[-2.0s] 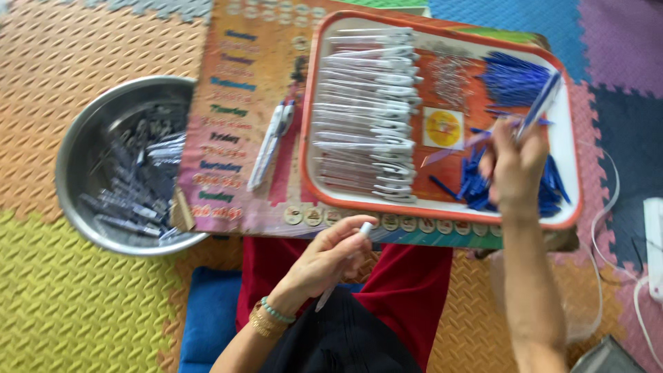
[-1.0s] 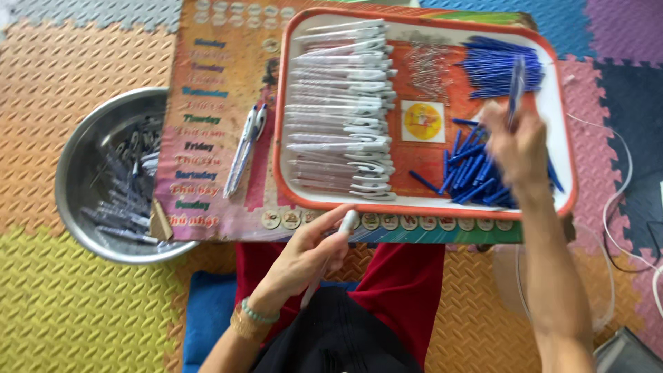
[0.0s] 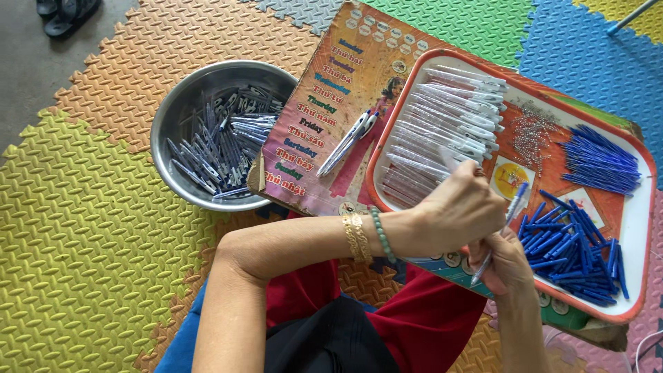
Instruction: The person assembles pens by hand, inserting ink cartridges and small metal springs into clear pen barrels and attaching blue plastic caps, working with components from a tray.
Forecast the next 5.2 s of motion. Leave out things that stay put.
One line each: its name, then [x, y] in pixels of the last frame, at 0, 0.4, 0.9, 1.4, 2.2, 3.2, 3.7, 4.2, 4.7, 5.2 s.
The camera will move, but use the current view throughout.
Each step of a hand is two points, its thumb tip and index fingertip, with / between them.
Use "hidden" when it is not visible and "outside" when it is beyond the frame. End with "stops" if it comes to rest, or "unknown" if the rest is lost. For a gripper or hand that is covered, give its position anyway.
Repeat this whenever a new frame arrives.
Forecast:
clear pen with blue end and printed label: [500, 233] [573, 219] [545, 154] [606, 221] [578, 291] [487, 268] [489, 277] [455, 310] [498, 301] [497, 303]
clear pen barrel with white clip: [456, 171] [410, 150] [426, 152] hidden hidden hidden hidden hidden hidden hidden
clear pen barrel with white clip: [343, 143] [343, 143] [343, 143] [343, 143] [333, 142] [401, 238] [403, 241] [409, 245] [416, 251] [421, 248]
blue plastic pen cap: hidden hidden hidden hidden hidden [431, 199] [432, 201] [438, 206] [450, 213] [447, 212]
left hand: [475, 210]/[472, 219] [439, 171]/[449, 166] [451, 168]/[462, 170] [352, 157]/[346, 142] [337, 151]/[334, 140] [405, 245]/[418, 221] [407, 244]/[419, 221] [414, 252]/[422, 227] [416, 252]/[435, 232] [423, 255]/[432, 230]
right hand: [482, 229]/[477, 220] [538, 203]/[532, 200] [522, 160]/[520, 159] [585, 201]/[553, 198] [590, 280]/[536, 271] [429, 234]/[442, 241] [429, 237]/[444, 245] [422, 248]/[430, 259] [443, 251]/[457, 262] [440, 250]/[453, 260]

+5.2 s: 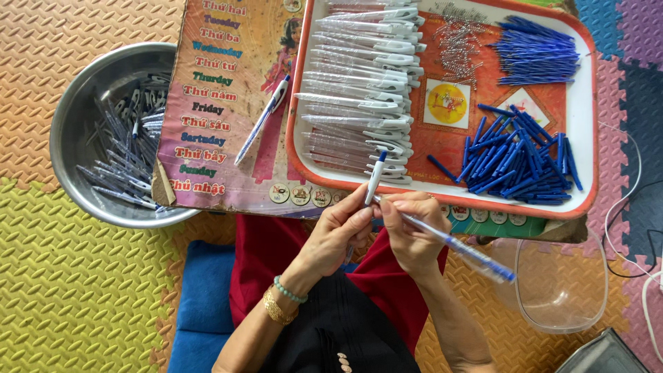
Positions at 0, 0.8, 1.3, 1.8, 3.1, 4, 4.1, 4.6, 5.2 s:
clear pen with blue end and printed label: [445, 238] [474, 185] [464, 176] [444, 167] [553, 137] [434, 175] [440, 174] [491, 157] [552, 125]
clear pen barrel with white clip: [367, 202] [374, 224] [376, 224] [380, 228] [377, 233] [344, 152] [344, 152] [373, 189] [389, 201]
thin blue ink cartridge: hidden hidden hidden hidden hidden hidden hidden [435, 170] [474, 152]
blue plastic pen cap: [382, 156] [404, 186] [407, 189] [414, 194] [535, 149] hidden hidden hidden hidden
left hand: [369, 210]/[373, 180] [379, 218]/[401, 207] [381, 219]/[400, 198] [387, 219]/[407, 197] [386, 224]/[404, 208] [372, 182]/[377, 173] [359, 179]/[385, 165] [387, 195]/[404, 175] [400, 188]/[420, 173]
right hand: [379, 201]/[395, 208] [430, 187]/[409, 171] [413, 184]/[405, 187] [417, 187]/[402, 195] [527, 141]/[538, 152] [415, 173]/[393, 169] [418, 173]/[399, 168] [459, 162]/[448, 167] [525, 121]/[512, 127]

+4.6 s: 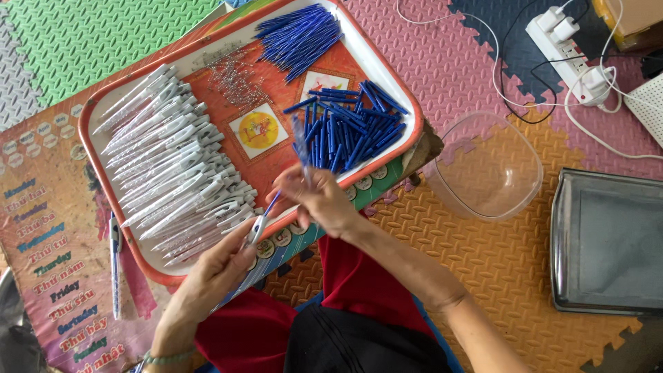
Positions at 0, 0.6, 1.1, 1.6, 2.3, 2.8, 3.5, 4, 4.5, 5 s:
clear pen with blue end and printed label: [305, 161] [324, 104] [327, 105] [336, 102] [369, 38] [373, 21] [363, 206] [322, 216] [342, 210] [319, 225]
clear pen barrel with white clip: [238, 256] [267, 249] [273, 252] [275, 244] [218, 133] [223, 128] [160, 167] hidden hidden hidden
clear pen barrel with white clip: [115, 265] [115, 265] [115, 265] [115, 265] [115, 265] [115, 265] [115, 265] [124, 263] [111, 285] [243, 274]
thin blue ink cartridge: [273, 202] [289, 167] [294, 169] [300, 167] [320, 60] [315, 59] hidden hidden hidden hidden
blue plastic pen cap: [114, 216] [114, 216] [114, 216] [114, 216] [114, 216] [114, 216] [114, 216] [123, 214] [79, 239] [222, 220]
left hand: [251, 252]/[263, 219] [266, 233]/[279, 205] [275, 233]/[287, 207] [286, 203]/[304, 197] [251, 99]/[253, 114] [273, 103]/[258, 96] [200, 150]/[188, 128] [129, 251]/[112, 237] [117, 283]/[117, 262] [240, 270]/[245, 238]
right hand: [281, 185]/[279, 194] [301, 118]/[304, 124] [303, 120]/[306, 125] [311, 122]/[312, 126] [346, 30]/[344, 38] [351, 14]/[348, 15] [350, 205]/[330, 197] [298, 215]/[291, 203] [325, 208]/[311, 195] [275, 247]/[281, 240]

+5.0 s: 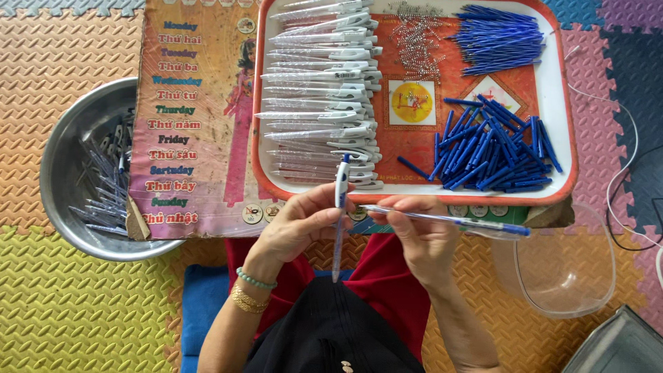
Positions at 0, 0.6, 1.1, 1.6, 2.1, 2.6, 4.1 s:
clear pen with blue end and printed label: [445, 220] [441, 224] [445, 230] [446, 235] [446, 233] [413, 268] [538, 147]
clear pen barrel with white clip: [340, 218] [354, 221] [357, 223] [358, 226] [360, 222] [358, 220] [368, 244]
blue plastic pen cap: [345, 159] [363, 168] [369, 169] [371, 171] [370, 170] [371, 166] [500, 165]
left hand: [338, 212]/[351, 187] [354, 222]/[367, 196] [357, 222]/[369, 197] [359, 223]/[374, 202] [362, 221]/[371, 199] [360, 217]/[370, 197] [373, 227]/[391, 221]
right hand: [389, 213]/[396, 211] [380, 213]/[391, 212] [383, 215]/[393, 214] [384, 216]/[397, 218] [381, 214]/[393, 215] [370, 230]/[377, 233] [506, 154]/[503, 156]

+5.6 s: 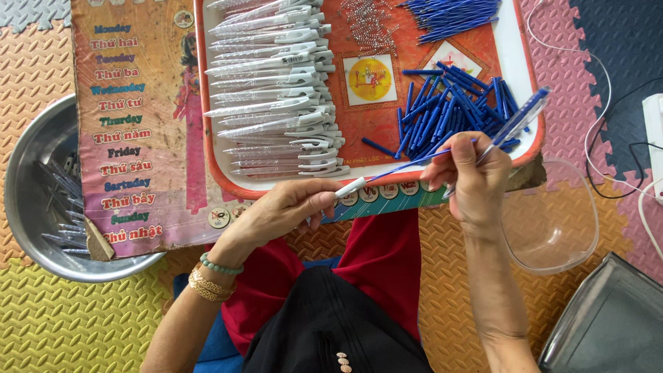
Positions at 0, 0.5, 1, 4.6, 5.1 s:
clear pen with blue end and printed label: [497, 141] [542, 53] [539, 41] hidden hidden
clear pen barrel with white clip: [309, 206] [304, 210] [304, 185] hidden hidden
thin blue ink cartridge: [409, 165] [443, 71] [458, 45] [452, 64] [452, 64]
left hand: [331, 195]/[347, 188] [325, 200]/[339, 206] [320, 179]/[337, 161] [148, 228]/[139, 219] [155, 204]/[94, 193]
right hand: [463, 137]/[449, 149] [510, 43]/[490, 61] [524, 22]/[536, 10] [386, 365]/[364, 364] [367, 252]/[356, 238]

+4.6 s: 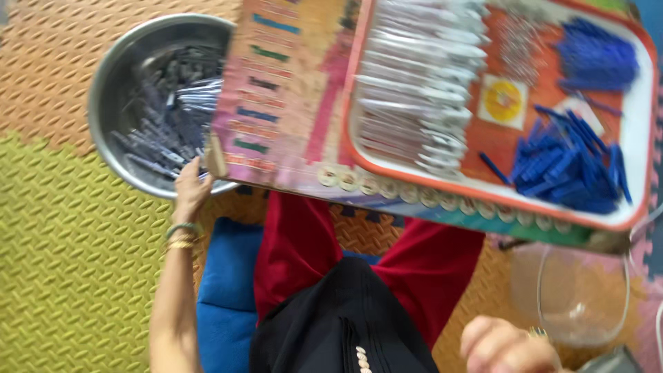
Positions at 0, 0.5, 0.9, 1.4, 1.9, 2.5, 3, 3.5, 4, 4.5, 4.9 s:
clear pen with blue end and printed label: hidden hidden hidden hidden [500, 259] [495, 272] [472, 264] [450, 256] [457, 264] [480, 258] [523, 260]
bunch of clear pens with white clips: hidden hidden [209, 131] [216, 147] [188, 109] [322, 82] [345, 88] [346, 89] [329, 94] [319, 93] [335, 99]
left hand: [211, 170]/[204, 158] [222, 149]/[177, 118] [226, 140]/[234, 118] [212, 149]/[208, 147] [201, 126]/[196, 87] [337, 95]/[322, 43] [342, 95]/[340, 72] [347, 96]/[346, 87] [344, 88]/[302, 65] [331, 81]/[312, 69] [300, 88]/[300, 62]
right hand: outside/[515, 370] [475, 263]/[466, 246] [470, 248]/[459, 233] [470, 235]/[462, 221] [471, 243]/[462, 233] [480, 254]/[471, 241] [455, 249]/[444, 235] [418, 250]/[412, 237] [424, 254]/[418, 244] [453, 247]/[439, 239] [506, 250]/[474, 244]

